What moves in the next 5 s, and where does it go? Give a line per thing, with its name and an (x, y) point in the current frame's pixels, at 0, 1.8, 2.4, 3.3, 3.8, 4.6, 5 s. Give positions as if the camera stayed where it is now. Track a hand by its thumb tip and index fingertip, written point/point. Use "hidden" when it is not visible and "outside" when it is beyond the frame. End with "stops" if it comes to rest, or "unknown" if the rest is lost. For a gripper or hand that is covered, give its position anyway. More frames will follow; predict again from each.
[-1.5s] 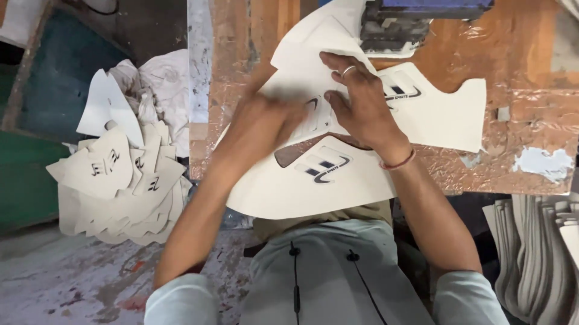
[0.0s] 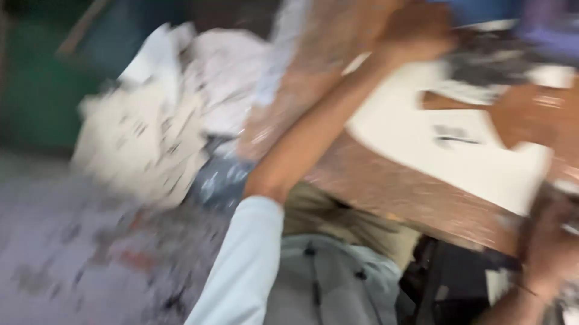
white shoe upper with logo: (407, 131) (252, 109) (257, 114) stops
white shoe upper with logo: hidden hidden (384, 174) (405, 127) (387, 111) (397, 110) (402, 105)
clear logo transfer film: hidden outside outside outside (473, 142) (430, 118) (489, 99)
left hand: (448, 37)/(441, 27) (330, 154)/(332, 146) (421, 170)/(436, 99) (424, 140)/(439, 98) (413, 137)/(451, 98) (433, 136)/(446, 100) (432, 135)/(443, 96)

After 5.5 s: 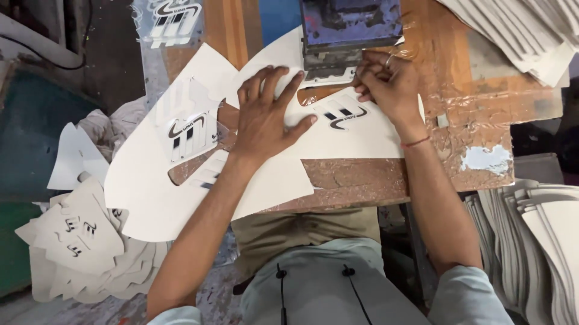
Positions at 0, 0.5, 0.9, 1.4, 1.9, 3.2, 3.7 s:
white shoe upper with logo: (154, 190) (154, 190) (154, 190) (168, 221) (228, 196) (74, 243) (74, 243)
clear logo transfer film: (190, 135) (190, 135) (190, 135) (185, 164) (250, 135) hidden hidden
left hand: (315, 117)/(300, 76) (316, 119)/(300, 76) (314, 118)/(300, 75) (169, 139)/(149, 136) (237, 94)/(241, 86) (161, 44)/(117, 10) (168, 33)/(125, 5)
right hand: (363, 69)/(361, 54) (362, 70)/(361, 56) (365, 70)/(363, 54) (372, 145)/(372, 135) (259, 112)/(262, 108) (374, 161)/(377, 150) (368, 159)/(371, 152)

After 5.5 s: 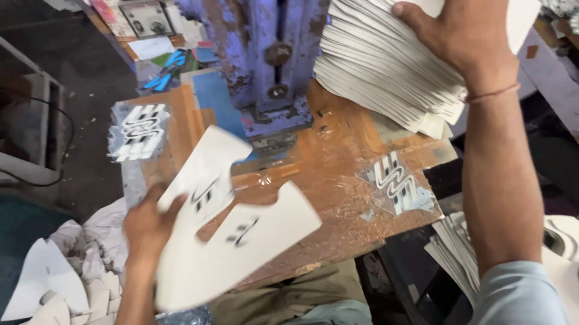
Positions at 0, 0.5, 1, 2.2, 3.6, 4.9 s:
white shoe upper with logo: (190, 257) (177, 292) (173, 288) (138, 289) stops
white shoe upper with logo: hidden hidden hidden (238, 203) (231, 194) (221, 189)
clear logo transfer film: (206, 194) (185, 225) (193, 235) (164, 229) (164, 229) hidden
clear logo transfer film: (394, 183) (394, 183) (394, 183) (394, 183) (261, 154) (249, 159)
left hand: (185, 199)/(167, 195) (169, 145)/(149, 126) (197, 170)/(182, 150) (259, 172)/(226, 140) (259, 192)/(240, 163) (200, 199)/(177, 174)

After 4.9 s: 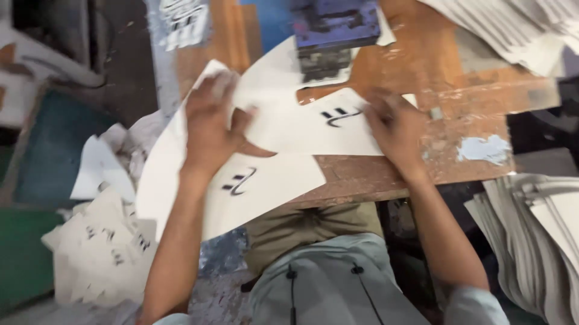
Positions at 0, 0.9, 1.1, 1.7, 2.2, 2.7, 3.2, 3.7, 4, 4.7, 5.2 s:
white shoe upper with logo: (185, 194) (227, 196) (230, 202) (96, 252) (105, 231) stops
white shoe upper with logo: (276, 108) (287, 110) (287, 110) (287, 110) (287, 110) (287, 110) (284, 124) (193, 201) (187, 206) (180, 188) (180, 188)
white shoe upper with logo: hidden hidden hidden hidden hidden hidden hidden hidden hidden (300, 174) (291, 122)
clear logo transfer film: hidden (301, 179) (411, 214) hidden hidden hidden hidden hidden hidden hidden hidden
clear logo transfer film: (324, 76) (324, 76) (324, 76) (324, 76) (324, 76) (275, 104) (240, 123) (214, 138) (217, 146) (205, 131) (205, 131)
clear logo transfer film: hidden hidden hidden hidden (203, 15) (209, 58) (460, 144) (473, 140) stops
left hand: (254, 115)/(231, 81) (250, 101)/(267, 95) (258, 113)/(265, 99) (61, 225)/(11, 228) outside (195, 37)/(194, 18) (302, 50)/(286, 36) (199, 144)/(168, 132) (242, 146)/(213, 100) (327, 155)/(311, 100) (317, 87)/(290, 41)
right hand: (369, 101)/(372, 88) (303, 175)/(303, 165) (402, 206)/(394, 203) (339, 209)/(336, 188) (376, 161)/(380, 156) (375, 161)/(380, 147) (485, 125)/(498, 113) unknown

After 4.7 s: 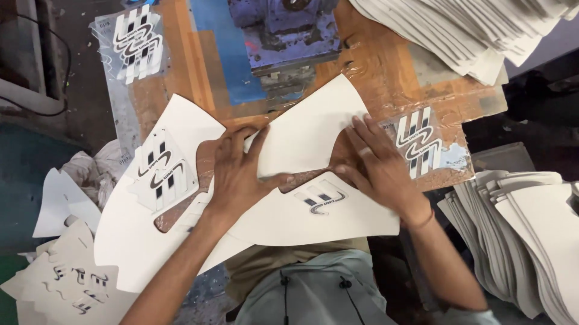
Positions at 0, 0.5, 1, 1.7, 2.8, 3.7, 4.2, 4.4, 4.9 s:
white shoe upper with logo: (140, 239) (140, 239) (140, 239) (140, 239) (140, 239) (133, 256) (187, 266) (204, 240) (195, 237)
white shoe upper with logo: (262, 203) (249, 150) (253, 143) (233, 135) (239, 142) (223, 142) (289, 149) stops
clear logo transfer film: (163, 170) (163, 170) (163, 170) (163, 170) (163, 170) (157, 181) (206, 199) (226, 167) (170, 312)
clear logo transfer film: (419, 143) (419, 143) (427, 146) (267, 144) (269, 99) (236, 125) stops
left hand: (289, 179)/(264, 128) (269, 114)/(236, 73) (269, 128)/(253, 100) (269, 146)/(264, 111) (274, 142)/(254, 106) (179, 153)/(138, 125) (184, 182)/(168, 172) (216, 151)/(203, 142) (192, 289)/(190, 286)
right hand: (342, 165)/(361, 151) (317, 100)/(330, 67) (428, 160)/(444, 151) (309, 150)/(301, 136) (309, 95)/(309, 82) (319, 135)/(325, 130) (276, 187)/(276, 175) (252, 148)/(237, 125) (250, 152)/(235, 129)

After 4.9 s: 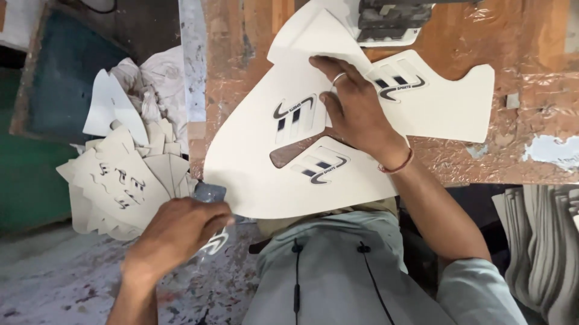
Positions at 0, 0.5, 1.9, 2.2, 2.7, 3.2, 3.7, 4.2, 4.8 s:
white shoe upper with logo: (253, 176) (267, 173) hidden hidden (134, 178) stops
white shoe upper with logo: (421, 99) (421, 99) (209, 166) (212, 162) (199, 153) stops
white shoe upper with logo: hidden hidden hidden hidden (331, 148) (326, 90) (325, 95) (336, 89) (323, 59)
clear logo transfer film: (213, 237) (453, 138) outside outside outside outside outside outside (396, 129)
clear logo transfer film: (389, 36) (389, 36) (228, 96) (231, 107) (226, 95) stops
left hand: (236, 222)/(233, 218) (304, 148)/(286, 84) (204, 105)/(172, 89) (263, 110)/(231, 57) (355, 117)/(362, 54) (358, 56)/outside (362, 57)/outside (358, 92)/(356, 48) (359, 102)/(359, 42)
right hand: (325, 96)/(318, 63) (475, 148)/(473, 154) outside unknown

